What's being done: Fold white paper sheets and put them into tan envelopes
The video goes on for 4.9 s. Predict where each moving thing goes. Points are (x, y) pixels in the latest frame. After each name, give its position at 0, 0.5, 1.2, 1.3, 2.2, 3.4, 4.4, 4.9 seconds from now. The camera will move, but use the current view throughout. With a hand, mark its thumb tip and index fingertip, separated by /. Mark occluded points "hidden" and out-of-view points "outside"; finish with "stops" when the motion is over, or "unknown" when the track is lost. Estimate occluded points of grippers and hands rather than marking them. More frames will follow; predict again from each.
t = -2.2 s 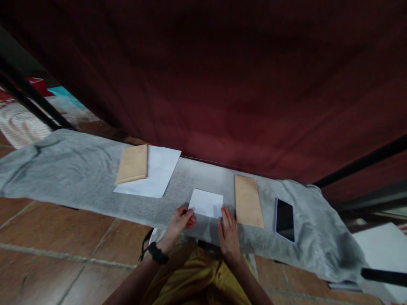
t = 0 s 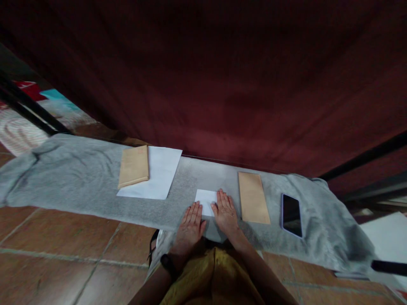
left hand: (203, 222)/(202, 207) (213, 215)/(210, 201) (207, 205)/(200, 190) (206, 205)/(199, 191) (207, 222)/(204, 205) (209, 228)/(203, 205) (214, 216)/(215, 201) (207, 205)/(207, 191)
right hand: (214, 206)/(217, 193) (221, 212)/(225, 198) (220, 212)/(225, 198) (221, 212)/(225, 198) (221, 211)/(226, 198) (218, 224)/(224, 208) (218, 217)/(219, 203) (219, 207)/(222, 195)

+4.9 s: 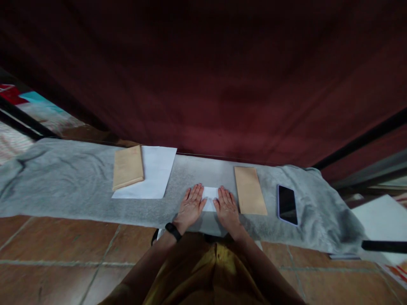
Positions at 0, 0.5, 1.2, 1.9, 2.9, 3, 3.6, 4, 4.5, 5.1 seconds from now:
left hand: (205, 201)/(204, 188) (200, 199)/(196, 185) (204, 201)/(202, 189) (200, 190)/(202, 190) (192, 211)/(201, 207) (191, 212)/(202, 206) (204, 203)/(198, 189) (196, 203)/(191, 190) (203, 215)/(206, 199) (210, 222)/(204, 204)
right hand: (216, 202)/(219, 190) (218, 203)/(224, 190) (216, 206)/(221, 193) (219, 205)/(222, 191) (208, 206)/(206, 194) (207, 207)/(206, 194) (212, 204)/(216, 190) (212, 204)/(218, 190) (207, 212)/(206, 197) (212, 215)/(216, 198)

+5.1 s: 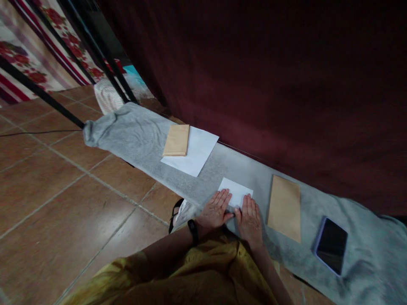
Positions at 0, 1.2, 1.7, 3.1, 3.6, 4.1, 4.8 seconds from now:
left hand: (232, 216)/(231, 196) (244, 208)/(244, 191) (229, 196)/(237, 185) (221, 189)/(221, 175) (234, 213)/(242, 200) (226, 209)/(233, 195) (223, 205)/(221, 188)
right hand: (237, 211)/(246, 197) (242, 212)/(250, 199) (234, 197)/(238, 186) (246, 202)/(253, 192) (233, 204)/(236, 192) (233, 211)/(239, 198) (238, 214)/(250, 202)

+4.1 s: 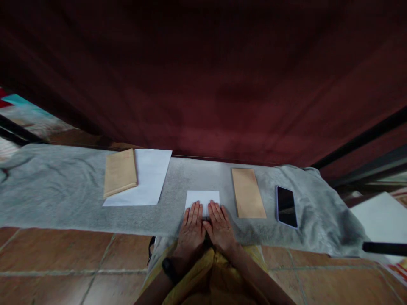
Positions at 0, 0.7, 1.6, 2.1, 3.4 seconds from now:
folded white paper sheet: (202, 203) (203, 204) (203, 202) (204, 202) (206, 196)
left hand: (200, 224)/(202, 207) (195, 221)/(187, 205) (199, 211)/(197, 196) (203, 216)/(199, 198) (202, 200)/(198, 188)
right hand: (206, 222)/(208, 206) (212, 223)/(218, 206) (207, 212)/(209, 197) (208, 209)/(212, 195) (209, 200)/(213, 188)

